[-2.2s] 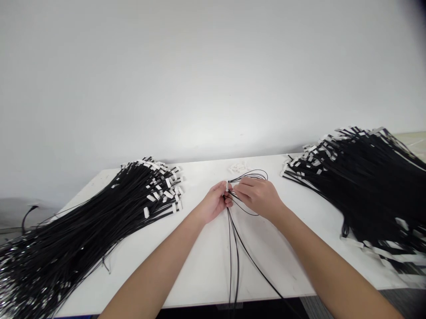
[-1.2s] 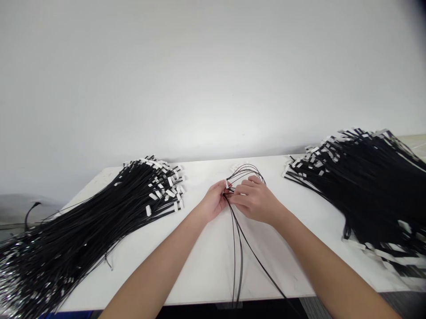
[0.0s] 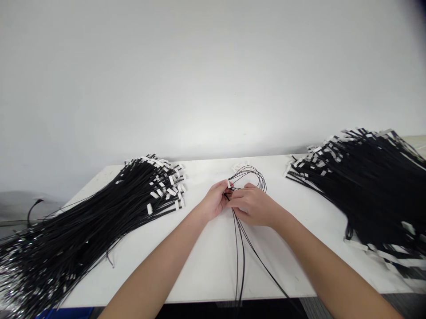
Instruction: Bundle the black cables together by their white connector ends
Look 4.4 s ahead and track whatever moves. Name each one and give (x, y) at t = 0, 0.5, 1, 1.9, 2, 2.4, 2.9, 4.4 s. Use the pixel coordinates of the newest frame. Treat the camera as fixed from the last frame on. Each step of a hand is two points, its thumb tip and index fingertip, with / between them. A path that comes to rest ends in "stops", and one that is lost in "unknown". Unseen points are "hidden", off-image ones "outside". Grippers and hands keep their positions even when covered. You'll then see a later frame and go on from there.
right hand: (240, 207)/(233, 212) (238, 205)/(232, 209) (256, 170)/(254, 174) (248, 188)/(248, 194) (247, 189)/(248, 196) (249, 189)/(249, 196) (249, 190)/(251, 197) (243, 190)/(241, 190)

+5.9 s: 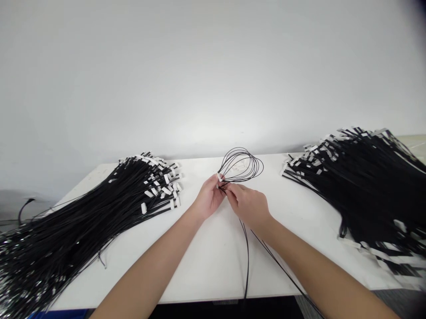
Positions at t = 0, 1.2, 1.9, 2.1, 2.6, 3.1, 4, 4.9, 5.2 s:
black cable bundle with white connectors: (233, 178) (236, 182) (234, 185) (234, 185) (233, 187) (233, 189) (234, 184) (238, 187) (239, 187)
left hand: (220, 174)/(223, 179) (222, 176)/(225, 180) (223, 178)/(227, 183) (224, 178)/(227, 182) (227, 181)/(229, 185) (227, 181)/(230, 186) (225, 179)/(228, 183) stops
right hand: (231, 192)/(229, 193) (261, 170)/(260, 169) (246, 184)/(242, 186) (245, 184)/(241, 186) (239, 185)/(237, 187) (238, 185)/(237, 189) (234, 198)/(240, 205) (273, 158)/(269, 156) (300, 149)/(295, 150)

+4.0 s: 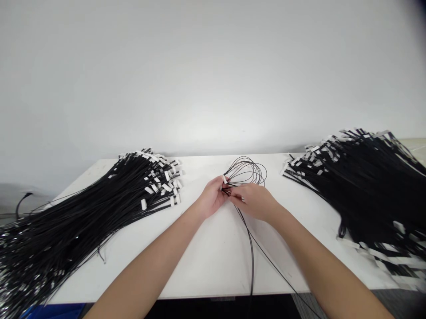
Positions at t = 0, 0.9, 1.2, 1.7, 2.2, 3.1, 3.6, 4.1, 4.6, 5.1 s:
left hand: (226, 177)/(229, 181) (225, 176)/(228, 181) (225, 176)/(228, 181) (226, 176)/(229, 182) (226, 176)/(229, 182) (226, 177)/(230, 182) (227, 177)/(230, 185) (221, 174)/(225, 178) (215, 170)/(219, 173) (216, 170)/(219, 174)
right hand: (234, 196)/(240, 203) (275, 156)/(271, 155) (302, 148)/(297, 149) (251, 178)/(255, 184) (247, 184)/(253, 190) (246, 181)/(247, 185) (239, 184)/(240, 187) (245, 180)/(242, 176) (245, 200)/(243, 206) (230, 218)/(235, 205)

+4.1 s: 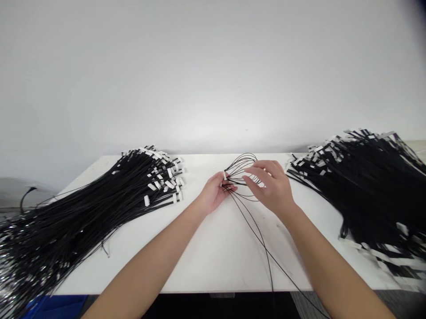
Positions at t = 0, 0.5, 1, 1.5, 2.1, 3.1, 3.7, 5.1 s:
right hand: (248, 178)/(245, 174) (248, 198)/(245, 204) (232, 215)/(237, 203) (303, 151)/(287, 154) (250, 182)/(248, 183) (246, 183)/(243, 185) (245, 182)/(241, 184) (245, 183)/(238, 179)

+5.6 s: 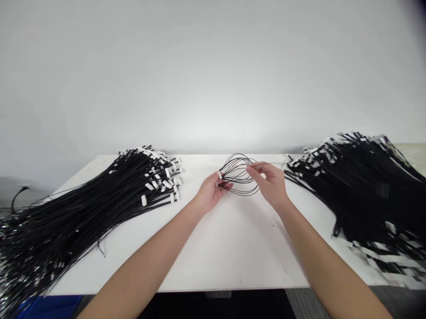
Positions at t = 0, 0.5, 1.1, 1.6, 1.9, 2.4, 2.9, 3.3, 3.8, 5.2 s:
black cable bundle with white connectors: (238, 175) (241, 178) (239, 178) (240, 179) (240, 180) (238, 184) (251, 196) (254, 176) (251, 191) hidden
left hand: (220, 171)/(223, 175) (221, 173)/(224, 177) (224, 173)/(226, 179) (225, 174)/(228, 180) (226, 174)/(229, 181) (225, 175)/(229, 182) (231, 180)/(232, 183) (224, 175)/(218, 177) (227, 180)/(224, 178) (234, 201)/(235, 194)
right hand: (251, 169)/(250, 171) (299, 149)/(295, 149) (245, 184)/(247, 188) (245, 184)/(246, 188) (241, 183)/(240, 188) (235, 185)/(234, 190) (258, 167)/(257, 168) (319, 152)/(308, 149) (293, 152)/(274, 158) (203, 174)/(204, 168)

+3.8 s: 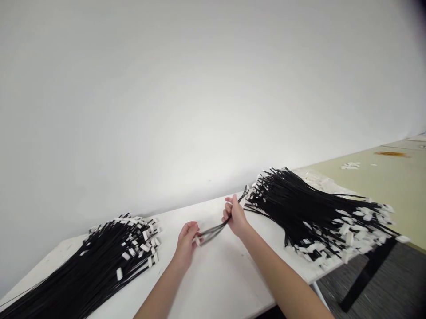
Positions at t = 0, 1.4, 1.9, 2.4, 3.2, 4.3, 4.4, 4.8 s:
black cable bundle with white connectors: hidden hidden hidden (146, 228) (217, 269) (208, 269) stops
left hand: (198, 226)/(197, 226) (208, 244)/(209, 238) (205, 242)/(205, 235) (187, 225)/(192, 224) (206, 231)/(205, 234) (190, 224)/(201, 225) (188, 221)/(201, 226) (196, 225)/(205, 226)
right hand: (234, 194)/(227, 200) (179, 226)/(180, 222) (137, 235)/(139, 238) (187, 195)/(188, 198) (203, 221)/(206, 225) (211, 224)/(209, 228) (219, 217)/(216, 214) (221, 215)/(219, 214)

